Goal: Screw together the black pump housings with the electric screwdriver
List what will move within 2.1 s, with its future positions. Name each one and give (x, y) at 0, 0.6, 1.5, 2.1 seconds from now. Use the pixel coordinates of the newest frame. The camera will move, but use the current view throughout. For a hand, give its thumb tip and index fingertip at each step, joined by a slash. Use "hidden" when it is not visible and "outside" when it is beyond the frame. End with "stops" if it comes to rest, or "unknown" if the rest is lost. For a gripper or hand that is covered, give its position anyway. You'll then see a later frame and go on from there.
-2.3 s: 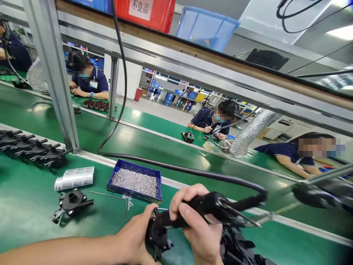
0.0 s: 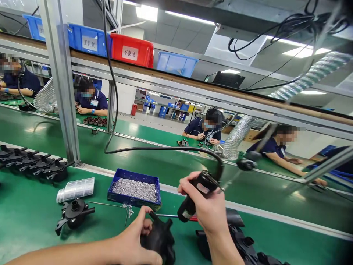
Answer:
black electric screwdriver: (196, 195) (175, 192) (172, 189) (174, 179)
black pump housing: (159, 239) (152, 222) (155, 220) (152, 196)
left hand: outside/(155, 214) (157, 234)/(149, 217) (143, 221)/(152, 222) (143, 198)/(139, 186)
right hand: (182, 179)/(187, 182) (164, 180)/(169, 181) (166, 182)/(170, 187) (160, 202)/(151, 205)

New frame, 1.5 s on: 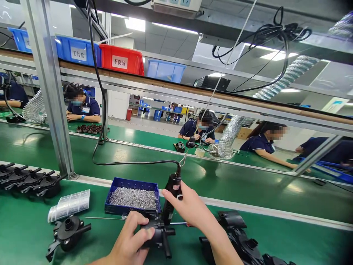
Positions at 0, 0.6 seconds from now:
black electric screwdriver: (172, 196) (172, 185)
black pump housing: (156, 232) (151, 206)
left hand: (143, 234)/(152, 235) (142, 208)/(137, 195)
right hand: (164, 189)/(169, 194) (160, 211)/(151, 215)

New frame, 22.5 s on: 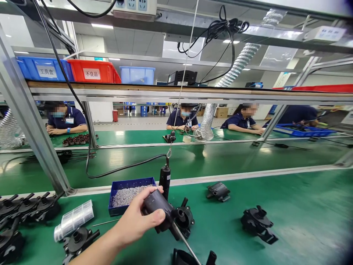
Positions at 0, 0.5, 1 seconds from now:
black pump housing: (160, 211) (160, 214) (168, 228)
left hand: (166, 209)/(163, 195) (168, 205)/(159, 208) (172, 221)/(168, 217)

